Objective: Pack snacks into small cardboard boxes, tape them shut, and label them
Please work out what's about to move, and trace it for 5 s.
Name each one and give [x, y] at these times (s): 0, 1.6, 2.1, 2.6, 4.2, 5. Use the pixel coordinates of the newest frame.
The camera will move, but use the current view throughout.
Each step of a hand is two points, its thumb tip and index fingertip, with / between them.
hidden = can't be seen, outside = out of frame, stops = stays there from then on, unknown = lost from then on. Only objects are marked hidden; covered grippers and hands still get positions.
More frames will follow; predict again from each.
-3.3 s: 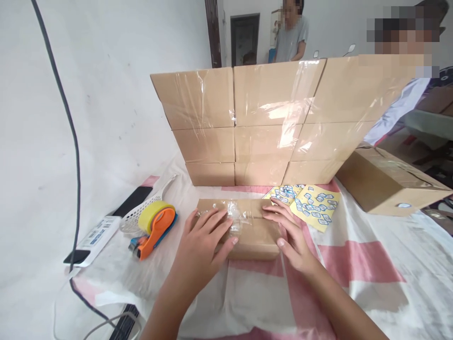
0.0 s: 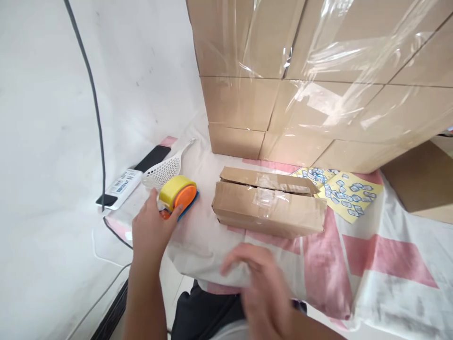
orange and blue tape dispenser with yellow roll: [178, 197] [187, 222] [184, 229] [186, 230] [188, 228] [181, 186]
left hand: [182, 204]/[159, 188] [186, 241]/[190, 244] [191, 259]/[187, 264] [194, 299]/[198, 316] [200, 257]/[201, 263] [154, 291]/[159, 302]
right hand: [217, 273]/[209, 246] [196, 197]/[187, 212] [190, 196]/[180, 207] [188, 197]/[184, 210] [188, 194]/[184, 206] [191, 165]/[182, 173]

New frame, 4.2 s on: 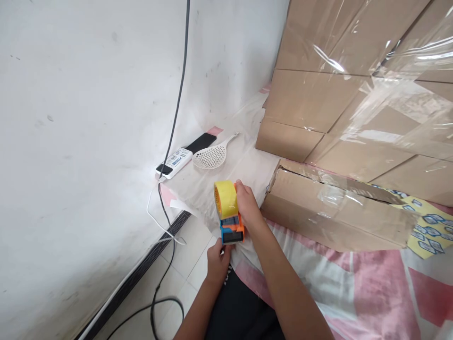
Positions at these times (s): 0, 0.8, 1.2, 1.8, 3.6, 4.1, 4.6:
orange and blue tape dispenser with yellow roll: [229, 211] [228, 171] stops
strip of clear tape: hidden hidden hidden [260, 266] [276, 258] stops
left hand: [232, 242]/[231, 248] [191, 258]/[191, 269] [203, 252]/[204, 261] [259, 259]/[254, 265] unknown
right hand: [237, 179]/[230, 189] [244, 153]/[233, 159] [223, 191]/[223, 196] [270, 247]/[265, 260] [276, 245]/[271, 249] [276, 245]/[271, 249] [280, 244]/[274, 249]

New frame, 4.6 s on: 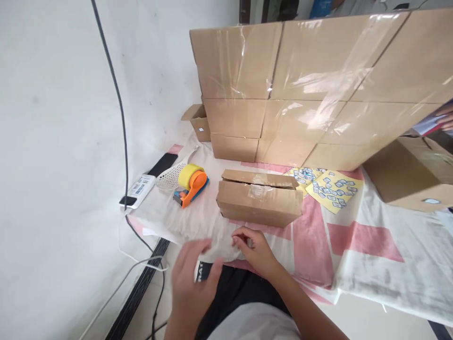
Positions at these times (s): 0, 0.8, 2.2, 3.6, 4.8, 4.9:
strip of clear tape: [231, 248] [246, 231] [251, 198] [259, 188] [264, 187] [266, 188]
right hand: [234, 237]/[231, 242] [254, 220]/[246, 223] [276, 188]/[266, 184] [264, 178]/[260, 183] [265, 173]/[266, 181] [265, 173]/[266, 181]

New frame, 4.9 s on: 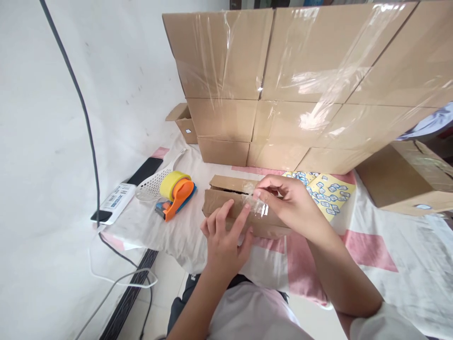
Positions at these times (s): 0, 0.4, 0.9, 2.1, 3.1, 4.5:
strip of clear tape: [257, 204] [249, 199] [249, 195] [251, 200] stops
yellow sheet of blue-and-white labels: [331, 195] [331, 195] [331, 195] [328, 198] [301, 220] [311, 213]
left hand: [246, 225]/[248, 207] [247, 224]/[253, 210] [254, 231]/[261, 211] [320, 311]/[322, 316] [330, 301]/[324, 303] [343, 262]/[328, 234]
right hand: [255, 189]/[256, 199] [250, 190]/[251, 187] [248, 193]/[255, 181] [314, 192]/[306, 187] [291, 204]/[294, 204] [326, 179]/[326, 173]

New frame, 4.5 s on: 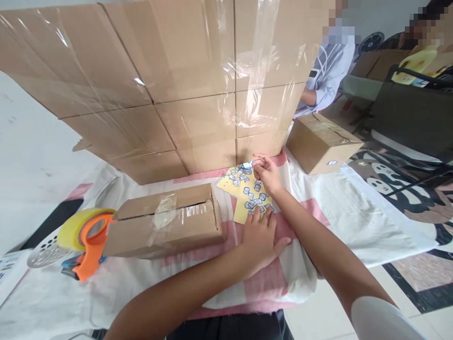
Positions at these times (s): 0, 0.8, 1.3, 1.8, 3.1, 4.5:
yellow sheet of blue-and-white labels: [253, 200] [269, 188] [269, 188] [269, 188] [269, 188] [260, 196]
small blue-and-white label: [253, 165] [223, 208] [220, 206] hidden hidden hidden
left hand: [288, 237]/[274, 214] [155, 252]/[150, 245] [120, 250]/[116, 234] unknown
right hand: [251, 163]/[254, 157] [224, 200]/[225, 201] [218, 213]/[218, 205] [218, 225]/[209, 209] [225, 222]/[224, 226] [257, 200]/[251, 201]

